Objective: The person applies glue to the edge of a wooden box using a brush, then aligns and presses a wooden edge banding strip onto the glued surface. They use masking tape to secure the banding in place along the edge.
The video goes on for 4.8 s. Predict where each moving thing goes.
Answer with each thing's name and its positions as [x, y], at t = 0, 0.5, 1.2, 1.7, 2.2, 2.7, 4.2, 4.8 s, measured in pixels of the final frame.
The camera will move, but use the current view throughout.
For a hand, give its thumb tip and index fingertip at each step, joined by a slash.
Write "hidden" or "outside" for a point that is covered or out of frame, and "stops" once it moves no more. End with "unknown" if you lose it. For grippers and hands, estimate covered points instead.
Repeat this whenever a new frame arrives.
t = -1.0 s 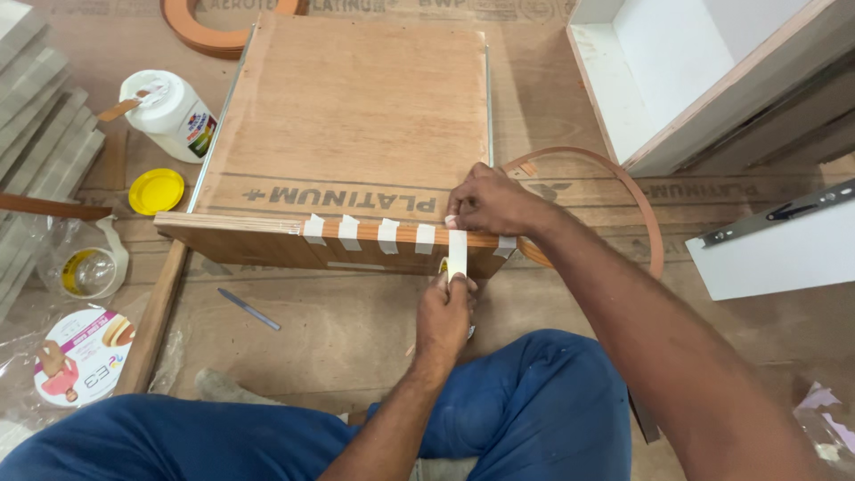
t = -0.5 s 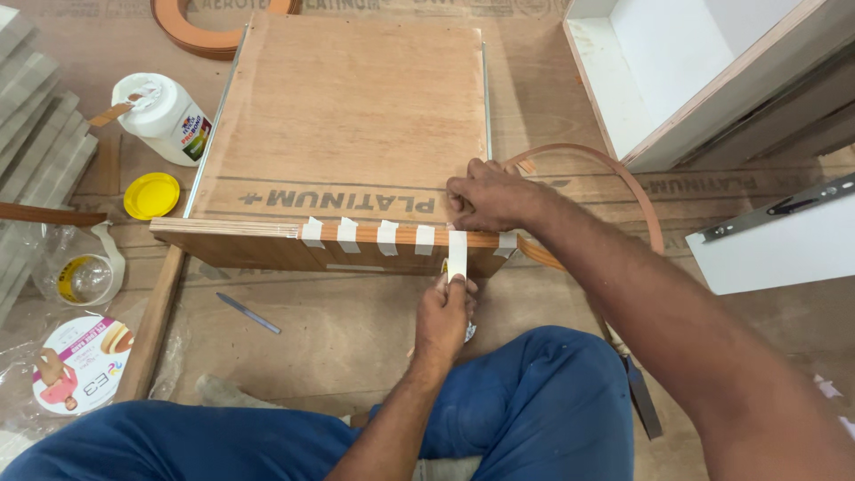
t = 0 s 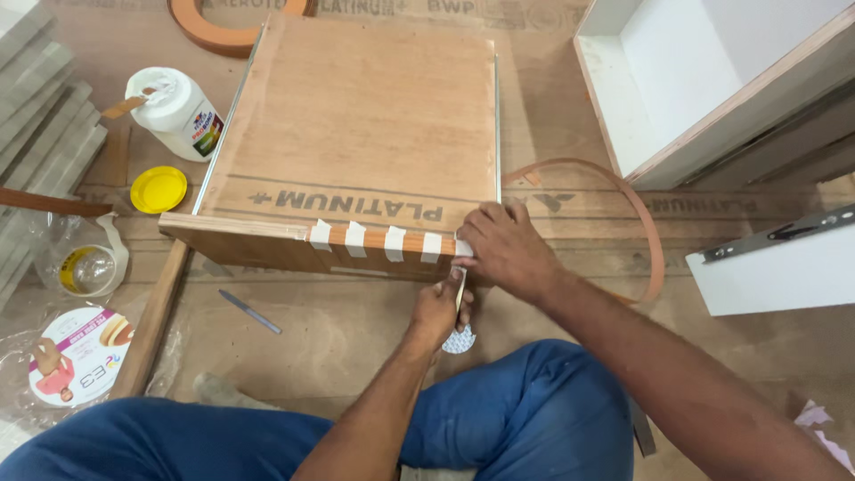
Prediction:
masking tape roll: [457, 294] [468, 292] [488, 309] [471, 285] [468, 284] [474, 293] [373, 340] [353, 336]
left hand: [458, 270]/[469, 297] [466, 278]/[473, 300] [490, 289]/[505, 311] [481, 280]/[493, 301] [476, 288]/[491, 302] [471, 270]/[485, 298] [399, 338]/[374, 331] [380, 258]/[370, 218]
right hand: [458, 265]/[462, 234] [452, 267]/[458, 213] [494, 239]/[508, 235] [475, 233]/[483, 230] [482, 234]/[491, 211] [472, 270]/[476, 233] [493, 270]/[509, 223] [519, 291]/[545, 277]

